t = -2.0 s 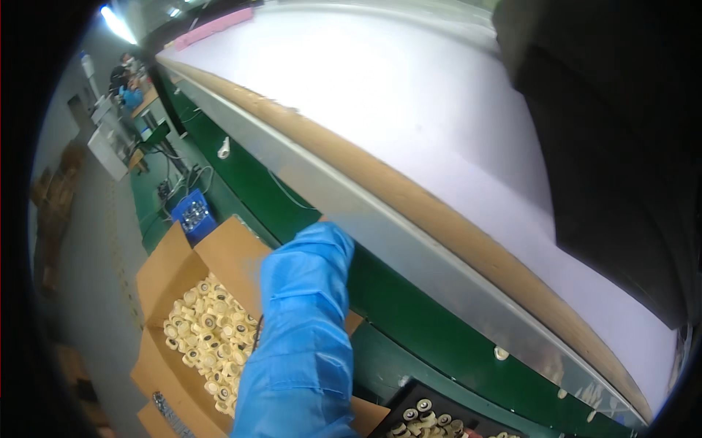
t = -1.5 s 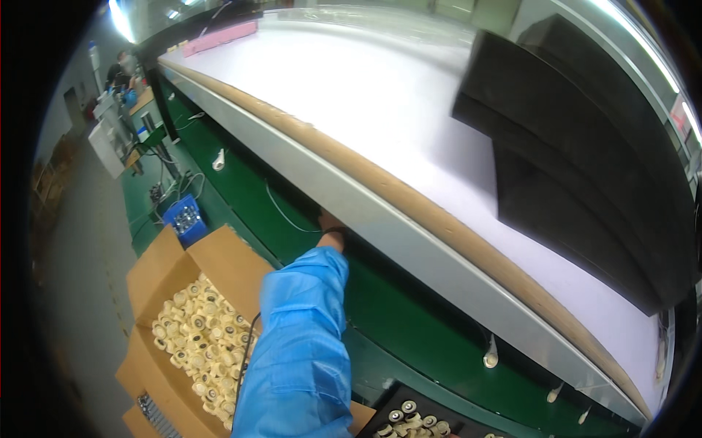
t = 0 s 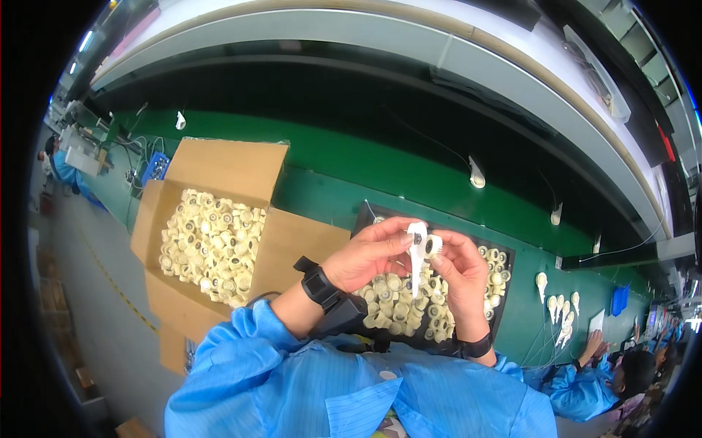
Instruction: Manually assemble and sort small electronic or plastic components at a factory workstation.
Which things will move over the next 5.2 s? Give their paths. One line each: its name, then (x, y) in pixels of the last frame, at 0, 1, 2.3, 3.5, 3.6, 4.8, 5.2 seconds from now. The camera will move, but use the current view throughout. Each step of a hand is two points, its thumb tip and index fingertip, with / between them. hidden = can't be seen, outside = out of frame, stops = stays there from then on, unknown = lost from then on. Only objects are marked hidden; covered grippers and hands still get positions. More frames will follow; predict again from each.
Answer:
white teardrop housing with wire: (417, 250) (415, 270) (358, 136) stops
cream round ribbed insert: (433, 245) (425, 258) (356, 141) stops
white teardrop housing with wire: (180, 120) (180, 120) (180, 120) (217, 124) (217, 126) (416, 275) (405, 268)
left hand: (408, 235)/(424, 227) (412, 265)/(422, 247) (268, 218)/(263, 209) (216, 124)/(216, 130) (217, 127)/(217, 133) (422, 294)/(413, 251) (407, 286)/(399, 247)
right hand: (431, 261)/(436, 234) (429, 268)/(436, 237) (423, 291)/(421, 287) unknown

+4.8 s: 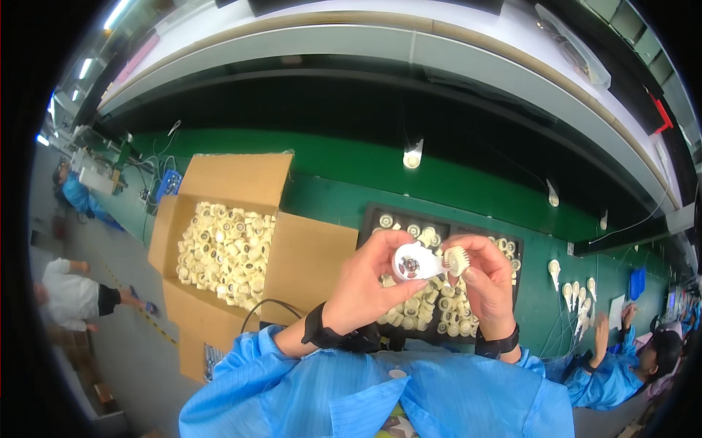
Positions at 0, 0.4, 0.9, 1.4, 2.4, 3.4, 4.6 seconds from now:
white teardrop housing with wire: (415, 262) (408, 261) (420, 276) (418, 292) (416, 312) (318, 71) (424, 168)
cream round ribbed insert: (456, 261) (460, 266) (452, 282) (434, 291) (429, 311) (316, 74) (424, 173)
left hand: (422, 281)/(411, 239) (407, 275)/(396, 236) (422, 293)/(415, 250) (431, 307)/(419, 271) (427, 335)/(427, 293) (335, 78)/(310, 71) (421, 265)/(429, 273)
right hand: (468, 272)/(459, 241) (454, 273)/(469, 237) (441, 294)/(447, 253) (433, 303)/(437, 273) (435, 326)/(439, 292) (439, 275)/(441, 260) (431, 272)/(436, 261)

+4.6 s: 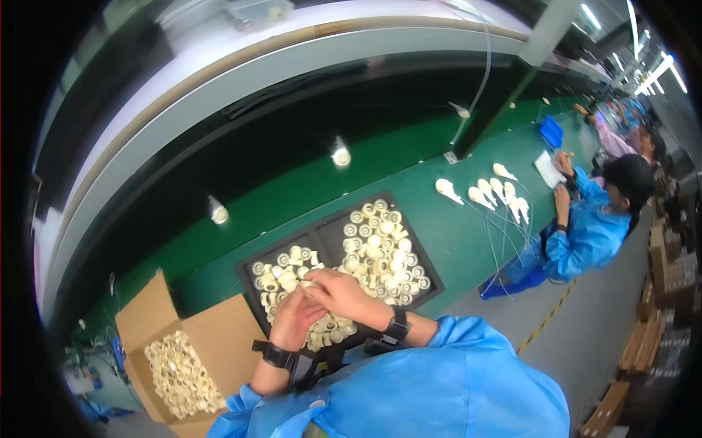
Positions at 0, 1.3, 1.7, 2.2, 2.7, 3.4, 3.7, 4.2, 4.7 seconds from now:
cream round ribbed insert: (306, 285) (298, 299) hidden hidden hidden hidden hidden hidden hidden
assembled white housing with cream insert and wire: hidden outside outside (447, 8) (446, 28) (138, 391) (142, 410) (148, 402) (143, 407)
left hand: (298, 289)/(313, 288) (292, 300)/(298, 291) (309, 303)/(309, 301) (323, 292)/(316, 287) (290, 291)/(281, 275) (144, 393)/(137, 381) (145, 412)/(142, 403) (147, 407)/(149, 400) (148, 410)/(150, 403)
right hand: (309, 289)/(307, 276) (302, 308)/(296, 287) (404, 104)/(414, 62) unknown

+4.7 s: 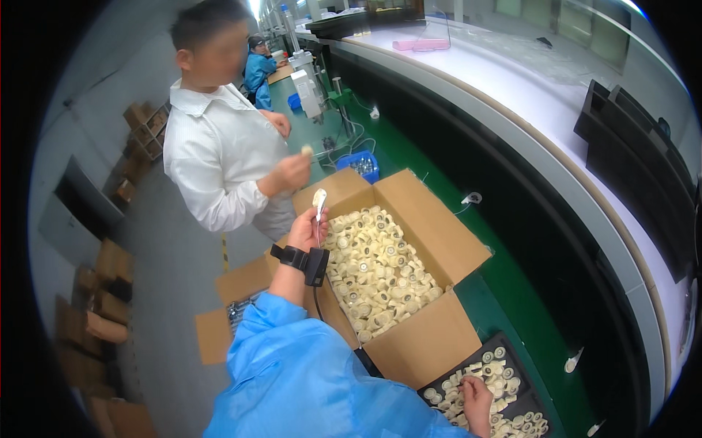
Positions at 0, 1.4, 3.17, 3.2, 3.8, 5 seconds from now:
assembled white housing with cream insert and wire: (319, 200) (339, 195) (341, 193) (340, 193) (287, 177) hidden
white teardrop housing with wire: (472, 199) (472, 199) (508, 242) (509, 243) (519, 257) (508, 372)
left hand: (316, 206)/(326, 210) (328, 194)/(326, 198) (334, 200)/(331, 194) (332, 198)/(330, 194) (284, 184)/(282, 182) (290, 207)/(286, 204)
right hand: (467, 384)/(464, 381) (465, 386)/(464, 381) (497, 252)/(501, 245) (497, 252)/(503, 244) (516, 254)/(515, 254) (510, 381)/(505, 377)

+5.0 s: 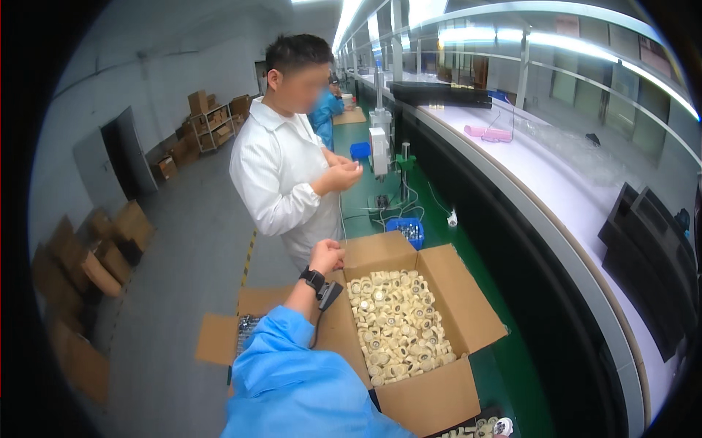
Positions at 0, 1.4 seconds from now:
white teardrop housing with wire: (502, 428) (479, 436)
left hand: (338, 250)/(334, 245) (471, 421)/(478, 430)

